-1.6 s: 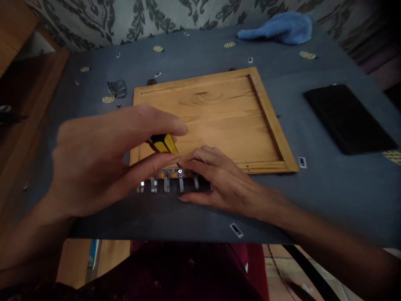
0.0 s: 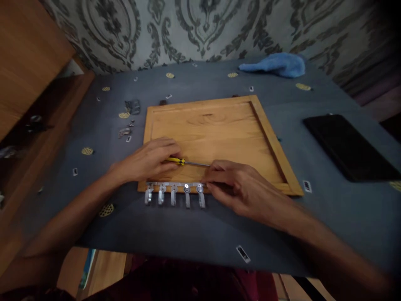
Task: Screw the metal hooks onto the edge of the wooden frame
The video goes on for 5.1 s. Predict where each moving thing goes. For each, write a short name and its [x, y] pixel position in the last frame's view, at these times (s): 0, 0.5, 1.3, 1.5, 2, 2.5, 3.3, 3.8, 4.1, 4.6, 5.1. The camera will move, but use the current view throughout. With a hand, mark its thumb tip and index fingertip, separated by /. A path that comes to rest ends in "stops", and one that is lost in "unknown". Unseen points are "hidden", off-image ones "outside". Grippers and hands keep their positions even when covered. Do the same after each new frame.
silver metal hook: hidden hidden hidden hidden [209, 175] [217, 194] [219, 194] [216, 194] stops
left hand: [181, 165]/[181, 161] [124, 115]/[122, 110] [127, 129]/[130, 124] [128, 128]/[131, 123] [203, 173]/[204, 178] [218, 187]/[211, 192] [217, 217]/[211, 187] [217, 212]/[211, 189] [218, 208]/[212, 190] stops
right hand: [209, 183]/[209, 195] [211, 168]/[200, 171] [214, 162]/[205, 164] [214, 160]/[205, 161] [217, 180]/[211, 176] [224, 205]/[229, 207] [220, 209]/[224, 218] [216, 208]/[220, 217] [217, 207]/[219, 216] [227, 201]/[221, 205] [240, 209]/[225, 200]

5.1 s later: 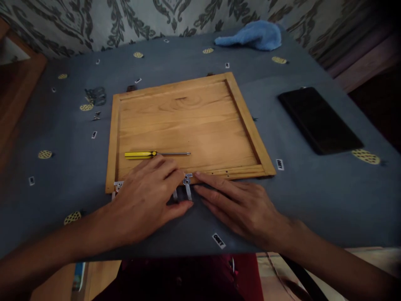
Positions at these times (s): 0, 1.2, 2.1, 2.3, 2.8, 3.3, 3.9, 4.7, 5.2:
left hand: [189, 198]/[184, 180] [188, 203]/[179, 182] [191, 199]/[185, 179] [191, 199]/[185, 179] [191, 197]/[186, 178] [191, 200]/[185, 180] [91, 101]/[90, 102] [175, 198]/[171, 165] [187, 202]/[177, 179]
right hand: [210, 197]/[197, 190] [208, 196]/[189, 190] stops

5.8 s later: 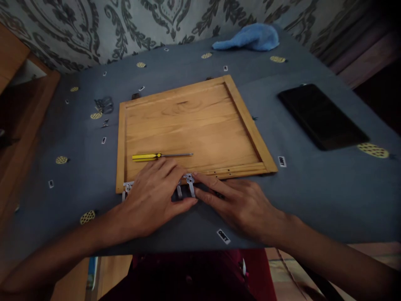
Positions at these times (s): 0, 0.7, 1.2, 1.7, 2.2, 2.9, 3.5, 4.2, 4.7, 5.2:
left hand: [193, 196]/[187, 179] [195, 196]/[187, 179] [193, 196]/[188, 179] [195, 196]/[189, 177] [195, 195]/[190, 177] [195, 195]/[190, 178] [195, 194]/[189, 180] [196, 202]/[188, 178] [184, 183]/[178, 167] [181, 186]/[174, 165]

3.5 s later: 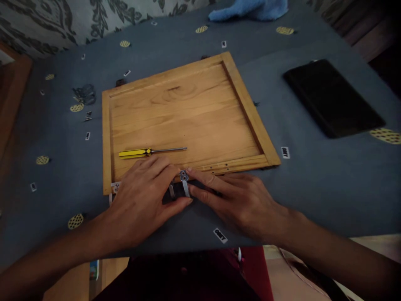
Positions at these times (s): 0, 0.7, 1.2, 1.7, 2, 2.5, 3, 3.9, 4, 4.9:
left hand: [188, 193]/[183, 177] [190, 201]/[181, 175] [175, 183]/[169, 165] [172, 187]/[164, 163] [191, 203]/[178, 175] [187, 194]/[180, 177] [188, 195]/[179, 178] [189, 194]/[180, 178] [189, 194]/[179, 179] [165, 172]/[158, 155]

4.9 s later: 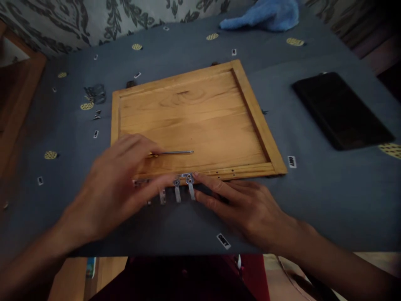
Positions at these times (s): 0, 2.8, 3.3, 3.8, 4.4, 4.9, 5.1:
left hand: [175, 174]/[167, 157] [102, 131]/[101, 124] [97, 126]/[96, 129] [190, 175]/[185, 178] [192, 175]/[189, 179] [193, 170]/[187, 172] [188, 169]/[184, 165]

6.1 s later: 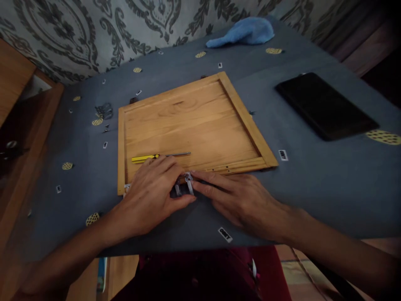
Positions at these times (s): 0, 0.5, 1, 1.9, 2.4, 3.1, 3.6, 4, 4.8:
yellow and black screwdriver: [157, 156] [157, 156] [156, 155] [153, 171] [157, 169] [164, 173] [171, 167] [172, 166] [169, 169]
left hand: [191, 194]/[185, 180] [191, 195]/[185, 180] [150, 156]/[150, 154] [150, 170]/[145, 163] [153, 169]/[148, 162] [159, 175]/[157, 165] [173, 164]/[176, 145] [171, 165]/[182, 148] [166, 168]/[169, 157]

